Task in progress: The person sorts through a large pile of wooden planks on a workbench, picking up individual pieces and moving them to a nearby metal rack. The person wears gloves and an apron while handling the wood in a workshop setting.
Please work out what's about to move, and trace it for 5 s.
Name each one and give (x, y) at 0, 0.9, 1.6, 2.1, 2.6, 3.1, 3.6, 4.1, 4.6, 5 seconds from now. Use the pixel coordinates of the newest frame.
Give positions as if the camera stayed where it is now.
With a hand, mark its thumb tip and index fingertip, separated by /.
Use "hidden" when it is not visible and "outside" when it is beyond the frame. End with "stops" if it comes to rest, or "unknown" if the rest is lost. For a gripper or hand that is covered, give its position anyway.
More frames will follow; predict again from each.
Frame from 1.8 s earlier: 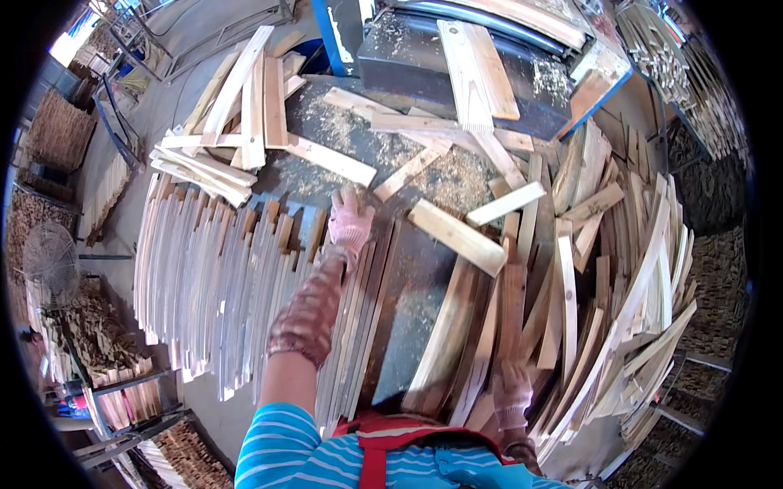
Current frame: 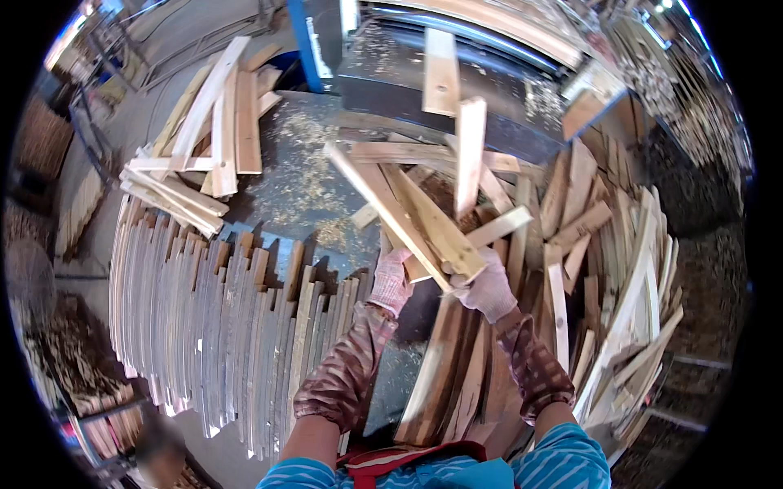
long pale plank with dark knots: (440, 73) (440, 73) (440, 73) (440, 73) (440, 73) (423, 184) (384, 258) (409, 287) (375, 256) (377, 259)
reddish-brown plank: (385, 214) (415, 295) (422, 306) (445, 250) (532, 262) (516, 261) (529, 293) (520, 310) (519, 349) (519, 349)
short tan plank: hidden (442, 181) (498, 230) (473, 280) stops
left hand: (409, 250)/(392, 224) (418, 300)/(424, 291) (369, 255)/(412, 249) (410, 253)/(433, 247) (325, 256)/(352, 232) (405, 291)/(416, 270) (398, 379)/(396, 351) (430, 374)/(432, 363) (433, 324)/(432, 321) (439, 333)/(425, 317)
right hand: (475, 243)/(452, 245) (453, 221)/(471, 190) (489, 269)/(502, 259) (431, 328)/(449, 284) (497, 318)/(524, 292) (488, 313)/(513, 294) (497, 344)/(524, 320) (493, 366)/(520, 340) (495, 254)/(508, 233) (486, 211)/(492, 193)

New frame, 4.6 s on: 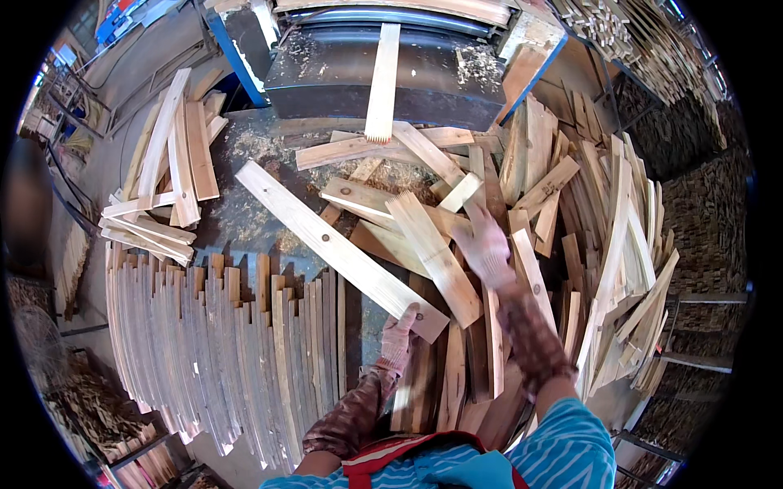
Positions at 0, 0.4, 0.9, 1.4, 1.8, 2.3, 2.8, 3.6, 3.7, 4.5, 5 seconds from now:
reddish-brown plank: (493, 330) (493, 330) (493, 330) (493, 330) (493, 330) (493, 330) (493, 330) (493, 330) (493, 330) (462, 355) hidden
bundle of brown planks: hidden (422, 155) (375, 282) (365, 286) (373, 310) (465, 319) (440, 351) (442, 369) (439, 369) (445, 349) (523, 342)
left hand: (410, 308)/(410, 306) (416, 317)/(402, 303) (412, 270)/(378, 246) (327, 286)/(356, 268) (335, 296)/(366, 287) (462, 345)/(459, 332) (446, 379)/(444, 357) (442, 372)/(438, 347) (440, 371)/(436, 344) (447, 367)/(452, 351) (513, 380)/(508, 348)
right hand: (457, 228)/(468, 204) (447, 186)/(451, 166) (406, 283)/(377, 246) (397, 153)/(395, 135) (426, 194)/(415, 167) (493, 309)/(485, 281) (469, 332)/(482, 302) (459, 392)/(470, 374) (470, 385)/(492, 357) (429, 435)/(455, 402) (486, 411)/(526, 383)

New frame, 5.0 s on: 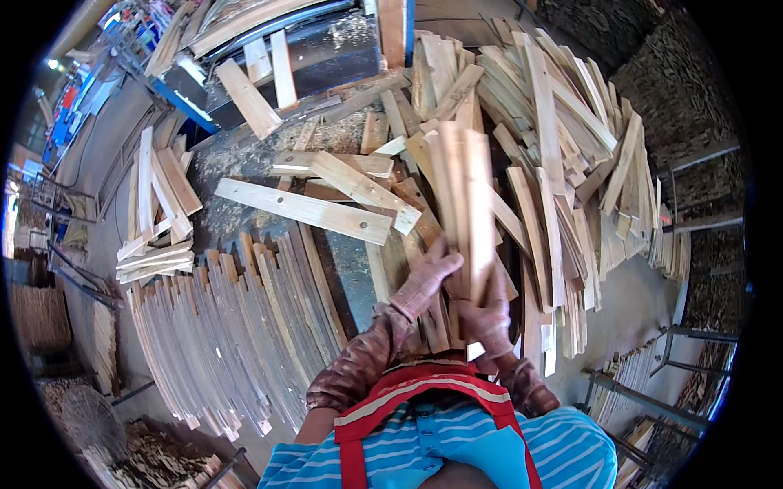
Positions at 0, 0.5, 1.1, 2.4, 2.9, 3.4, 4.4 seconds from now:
long pale plank with dark knots: (303, 209) (303, 209) (300, 216) (147, 206) (164, 190) stops
short tan plank: (365, 192) (365, 192) (365, 192) (327, 202) (280, 196) (211, 160) (211, 160)
bundle of brown planks: (465, 220) (569, 277) (576, 262) stops
pair of pale planks: hidden (235, 117) (235, 117) (235, 117) (235, 117) (248, 137) (158, 166)
left hand: (463, 253)/(455, 232) (343, 258)/(346, 258) (325, 234)/(328, 232) (156, 232)/(143, 234) (272, 228)/(280, 223) (274, 171)/(253, 171) (172, 192)/(169, 186)
right hand: (461, 300)/(494, 262) (552, 300)/(565, 295) (435, 226)/(434, 200) (367, 233)/(362, 224) (346, 235)/(344, 225) (365, 243)/(366, 238) (309, 93)/(313, 100)

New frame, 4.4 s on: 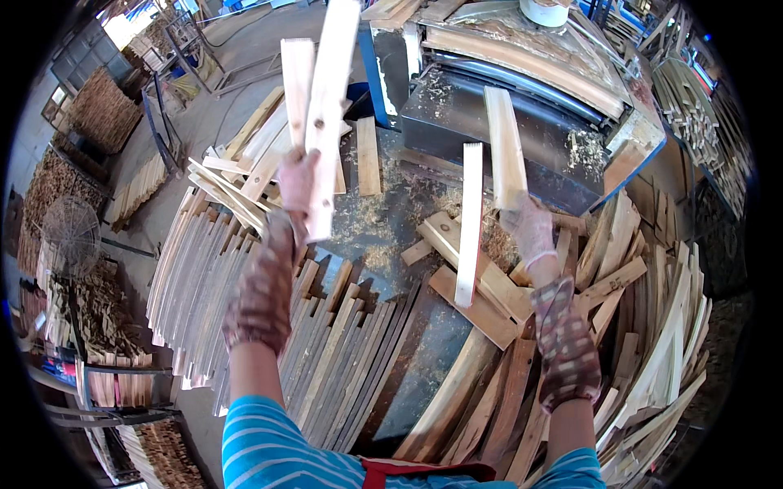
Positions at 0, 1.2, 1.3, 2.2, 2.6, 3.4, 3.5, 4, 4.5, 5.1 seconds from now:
pair of pale planks: (313, 116) (349, 152) stops
wide tan plank: (505, 149) (332, 141) (355, 149) hidden hidden hidden hidden hidden hidden hidden
narrow finger-jointed plank with dark underside: (470, 224) (476, 228) (488, 250) (475, 403) (451, 446) (447, 435) (444, 433) (423, 412) (401, 371) (396, 368)
long white grained plank: hidden (484, 236) (484, 236) (484, 236) (484, 236) (484, 236) (484, 236) (484, 236) (453, 217) (455, 268)
left hand: (311, 159)/(312, 149) (353, 198)/(353, 180) (418, 247)/(406, 220) (443, 353)/(467, 342) (437, 367)/(461, 348) (431, 363)/(453, 354) (429, 362)/(452, 356) (405, 357)/(430, 360) (412, 363)/(408, 339) (401, 358)/(402, 341)
right hand: (521, 191)/(514, 194) (464, 268)/(466, 264) (474, 277)/(470, 275) (467, 402)/(464, 389) (469, 418)/(467, 407) (464, 419)/(462, 408) (463, 418)/(461, 407) (472, 337)/(484, 321) (438, 293)/(467, 275) (456, 306)/(453, 307)

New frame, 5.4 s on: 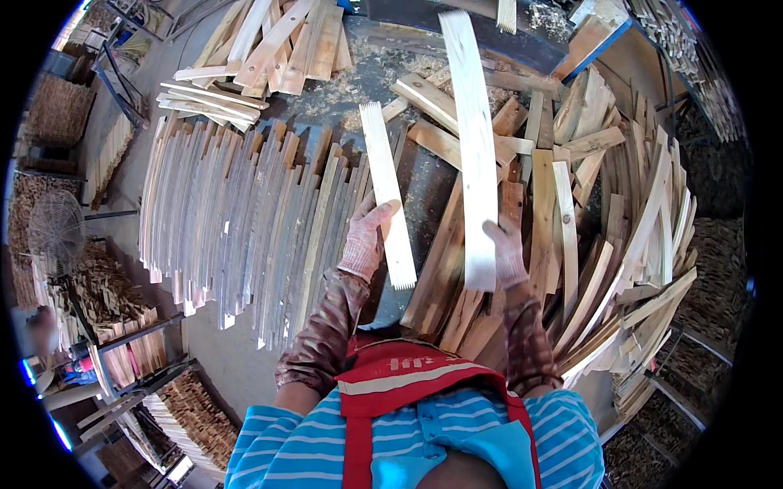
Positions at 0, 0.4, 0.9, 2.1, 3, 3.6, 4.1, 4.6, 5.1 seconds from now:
narrow finger-jointed plank with dark underside: (388, 196) (391, 216) (369, 233) (239, 60) (239, 60) (239, 60) hidden hidden hidden
long white grained plank: (475, 147) (486, 208) (485, 205) (477, 189) (511, 196) (511, 196) (511, 196) (511, 196) (497, 171)
short narrow white plank: (507, 15) (507, 15) (507, 15) (493, 28) hidden hidden hidden hidden hidden
long pale pinkish plank: hidden outside outside outside outside (431, 96) (292, 0) (298, 42) (298, 42)
orange-tan plank with knot: hidden hidden hidden outside (485, 25) (460, 42) (456, 132) (350, 138) hidden
left hand: (393, 206)/(390, 189) (393, 218)/(391, 194) (378, 232)/(379, 214) (482, 75)/(470, 66) (431, 52)/(409, 38) (413, 164)/(420, 163) (292, 78)/(258, 62) (367, 153)/(367, 138) (393, 169)/(378, 132)
right hand: (484, 223)/(481, 217) (488, 251)/(484, 249) (488, 253)/(482, 248) (466, 267)/(462, 261) (488, 67)/(514, 49) (465, 110)/(492, 94) (457, 255)/(486, 222) (429, 259)/(464, 226) (450, 257)/(468, 230)

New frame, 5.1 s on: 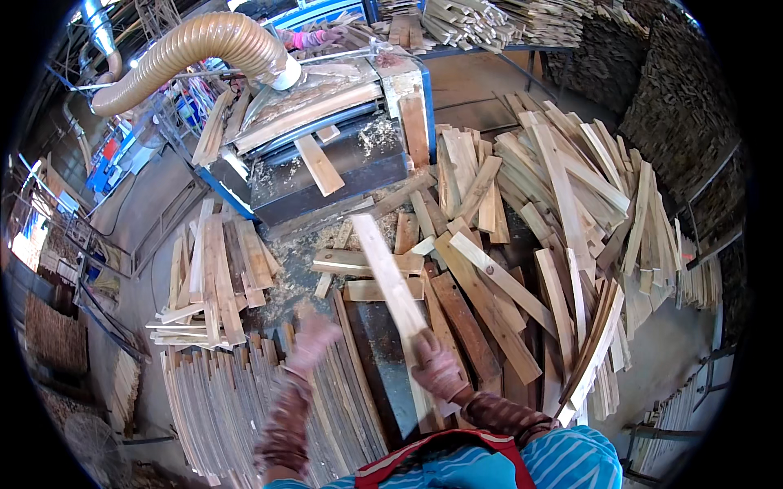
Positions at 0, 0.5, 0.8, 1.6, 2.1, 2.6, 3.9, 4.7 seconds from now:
long white grained plank: (394, 291) (219, 296) (196, 267) hidden hidden hidden hidden hidden
light tan plank: (319, 165) (319, 165) (319, 165) (176, 232) hidden hidden hidden hidden
long wide peach plank: (327, 132) (327, 132) (327, 132) (327, 132) (316, 180) (315, 196) (199, 260) (199, 260)
pale smooth plank: hidden hidden hidden (310, 142) (310, 142) (310, 142) (290, 189) (304, 260)
left hand: (337, 333)/(315, 312) (224, 315)/(205, 301) (287, 233)/(275, 228) (194, 274)/(173, 273) (333, 206)/(336, 206) (342, 247)/(343, 244) (259, 278)/(245, 268) (353, 302)/(362, 301)
right hand: (419, 365)/(417, 339) (392, 389)/(391, 366) (400, 388)/(397, 371) (422, 365)/(420, 355) (412, 353)/(412, 343) (387, 279)/(388, 254) (342, 236)/(354, 204) (363, 253)/(371, 231)

